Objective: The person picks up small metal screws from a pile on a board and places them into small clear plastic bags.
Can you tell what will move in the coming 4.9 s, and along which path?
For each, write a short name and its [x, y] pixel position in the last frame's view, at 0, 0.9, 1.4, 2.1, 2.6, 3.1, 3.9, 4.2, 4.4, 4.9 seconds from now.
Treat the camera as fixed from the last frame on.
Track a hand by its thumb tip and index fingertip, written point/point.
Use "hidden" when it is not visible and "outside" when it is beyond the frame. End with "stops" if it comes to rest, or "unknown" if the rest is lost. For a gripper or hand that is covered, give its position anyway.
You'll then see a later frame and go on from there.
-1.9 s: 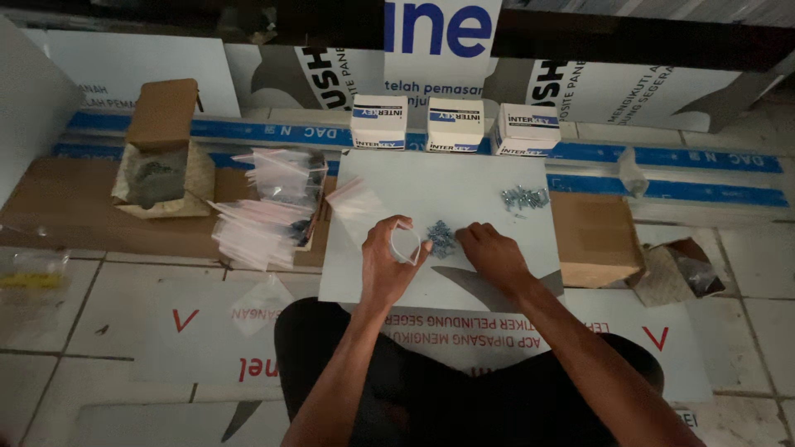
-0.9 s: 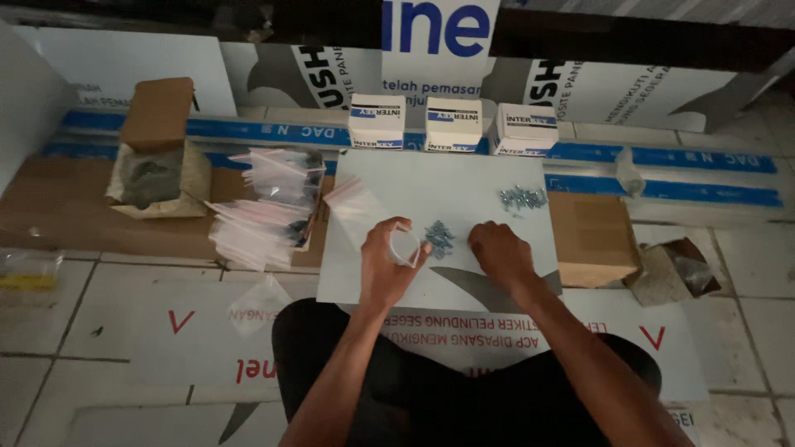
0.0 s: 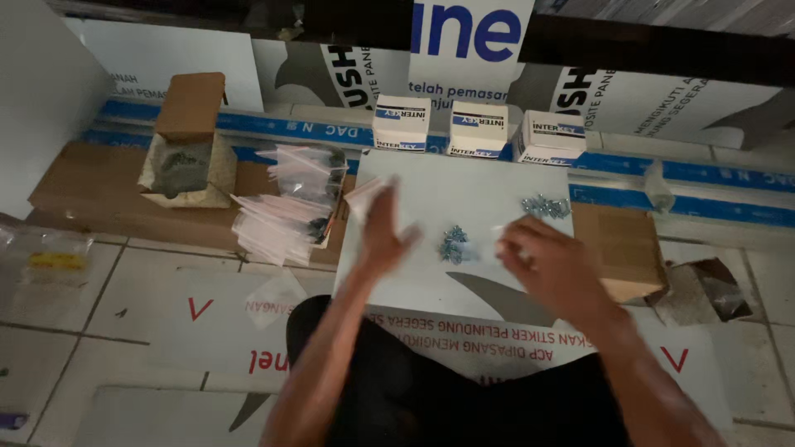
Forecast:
small clear zip bag: [484, 246] [534, 270] [549, 272] [520, 265] [441, 233] [401, 220] [390, 240] [440, 255] [441, 261] [444, 267]
bunch of empty zip bags: [368, 206] [309, 182] [75, 324] hidden hidden hidden hidden hidden hidden hidden
left hand: [420, 224]/[397, 181] [293, 180]/[275, 159] [69, 330]/[52, 336] [3, 268]/outside [464, 264]/[437, 194] [420, 221]/[417, 188] [352, 210]/[413, 205] [468, 270]/[454, 243] [468, 273]/[456, 243] [471, 277]/[457, 239]
right hand: [500, 248]/[504, 254] [559, 269]/[563, 271] [572, 270]/[568, 270] [546, 263]/[547, 255] [438, 254]/[453, 254] [514, 232]/[509, 224] [506, 245]/[505, 243] [513, 230]/[510, 222] [477, 246]/[472, 236] [443, 254]/[449, 255]

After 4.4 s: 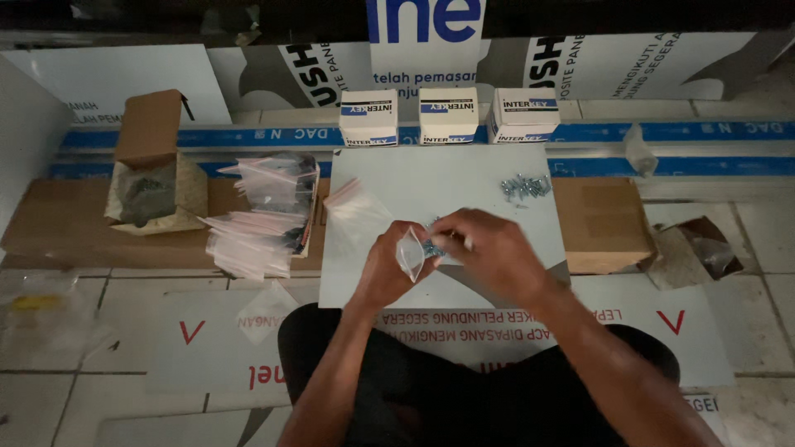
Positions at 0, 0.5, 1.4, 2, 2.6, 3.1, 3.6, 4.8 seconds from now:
small clear zip bag: [410, 253] [413, 259] [395, 240] [398, 233] [409, 237] [384, 223] [399, 230] [405, 224]
left hand: [439, 263]/[423, 234] [441, 266]/[423, 229] [421, 233]/[398, 223] [433, 240]/[398, 215] [432, 241]/[411, 217] [414, 222]/[385, 206] [428, 232]/[400, 214] [430, 233]/[414, 203]
right hand: [439, 235]/[434, 226] [408, 247]/[416, 247] [460, 234]/[462, 232] [459, 235]/[459, 231] [420, 230]/[423, 222] [466, 244]/[460, 236] [467, 244]/[465, 243] [434, 219]/[418, 213]

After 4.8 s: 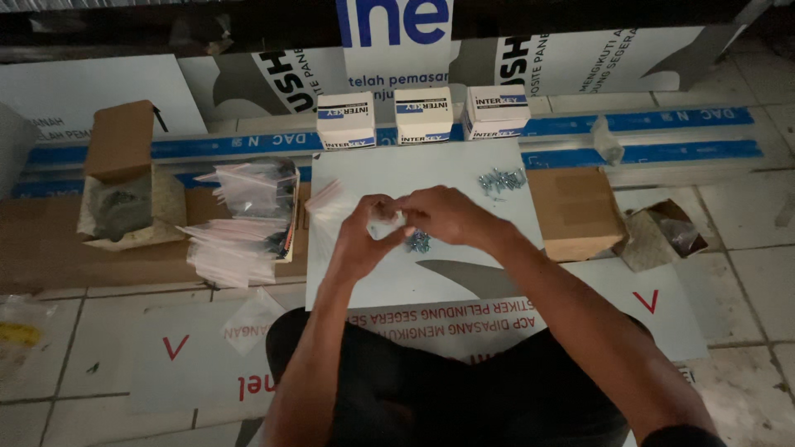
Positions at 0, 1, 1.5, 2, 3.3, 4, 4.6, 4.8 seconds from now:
right hand: [414, 216]/[398, 212] [410, 213]/[405, 206] [443, 230]/[437, 219] [443, 211]/[445, 207] [432, 205]/[435, 201] [436, 232]/[431, 224] [426, 209]/[430, 201] [398, 210]/[390, 202]

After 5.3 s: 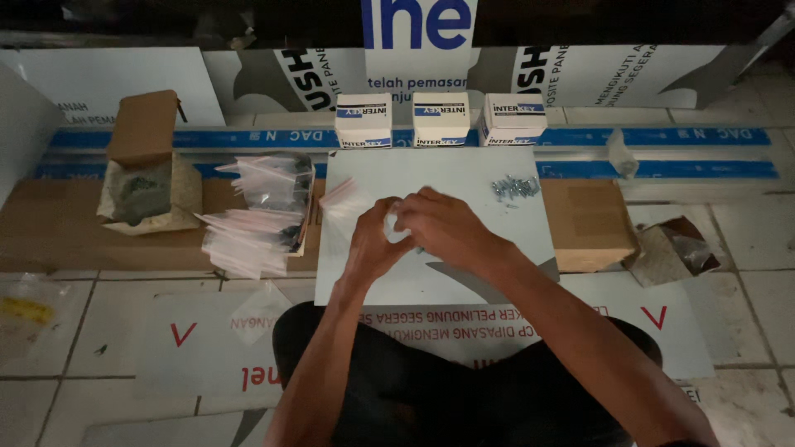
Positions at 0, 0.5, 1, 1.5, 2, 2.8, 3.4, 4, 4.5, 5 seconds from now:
small clear zip bag: [396, 225] [382, 221] [368, 207] [396, 228] [401, 223] [399, 225] [395, 221] [392, 219] [392, 219] [400, 220]
left hand: [418, 235]/[402, 202] [412, 228]/[385, 202] [393, 204]/[374, 190] [423, 238]/[397, 205] [429, 232]/[405, 201] [423, 233]/[400, 203] [422, 230]/[397, 200] [420, 226]/[393, 196] [418, 228]/[395, 198] [425, 229]/[401, 198]
right hand: [410, 229]/[404, 229] [447, 255]/[439, 244] [448, 244]/[445, 244] [447, 224]/[448, 219] [450, 209]/[449, 209] [432, 210]/[436, 202] [445, 216]/[444, 212] [443, 240]/[442, 236] [447, 238]/[448, 236] [418, 201]/[410, 193]

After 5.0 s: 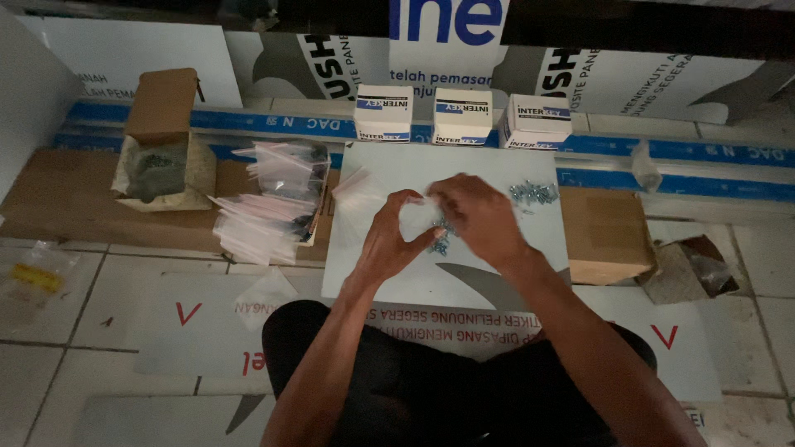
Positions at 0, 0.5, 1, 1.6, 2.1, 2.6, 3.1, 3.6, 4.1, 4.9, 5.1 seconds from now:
small clear zip bag: [417, 219] [414, 214] [416, 214] [398, 202] [405, 209] [409, 210] [405, 211] [407, 212] [399, 213] [407, 213] [412, 212]
left hand: [442, 229]/[420, 196] [442, 226]/[418, 195] [442, 223]/[419, 192] [428, 211]/[403, 181] [430, 220]/[409, 187] [433, 218]/[410, 187] [429, 221]/[408, 192] [432, 220]/[411, 191] [426, 219]/[403, 191] [433, 222]/[412, 193] [436, 220]/[415, 191]
right hand: [437, 200]/[429, 191] [464, 237]/[463, 229] [456, 199]/[458, 190] [479, 230]/[477, 221] [479, 229]/[476, 227] [431, 194]/[427, 184] [460, 232]/[463, 226] [448, 204]/[449, 196] [474, 215]/[469, 210] [470, 216]/[474, 218] [446, 197]/[448, 193]

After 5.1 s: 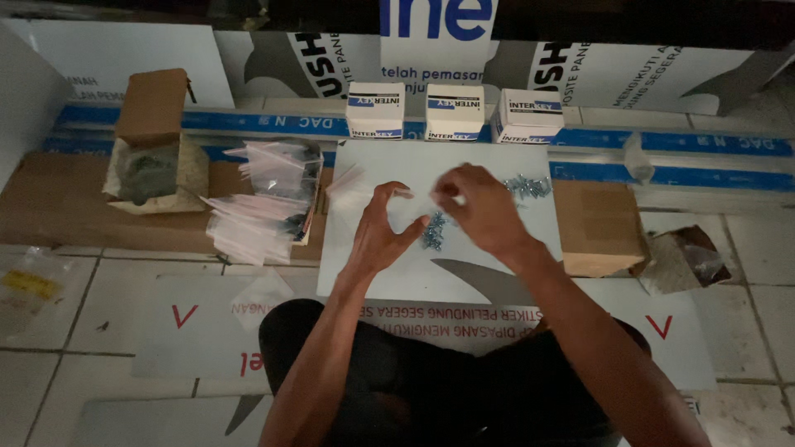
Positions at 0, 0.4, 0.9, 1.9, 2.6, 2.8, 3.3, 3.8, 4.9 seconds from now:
small clear zip bag: [402, 210] [399, 211] [403, 210] [396, 210] [400, 210] [398, 211] [380, 205] [402, 212] [403, 214]
left hand: [427, 217]/[405, 189] [426, 217]/[403, 188] [430, 218]/[407, 189] [424, 219]/[399, 190] [426, 219]/[401, 189] [425, 219]/[401, 189] [408, 213]/[388, 187] [428, 223]/[407, 190] [425, 223]/[408, 192]
right hand: [436, 194]/[438, 190] [464, 219]/[463, 212] [458, 200]/[462, 197] [448, 224]/[451, 219] [452, 225]/[456, 221] [448, 229]/[453, 217] [459, 224]/[461, 226] [418, 209]/[420, 200] [417, 204]/[420, 201]

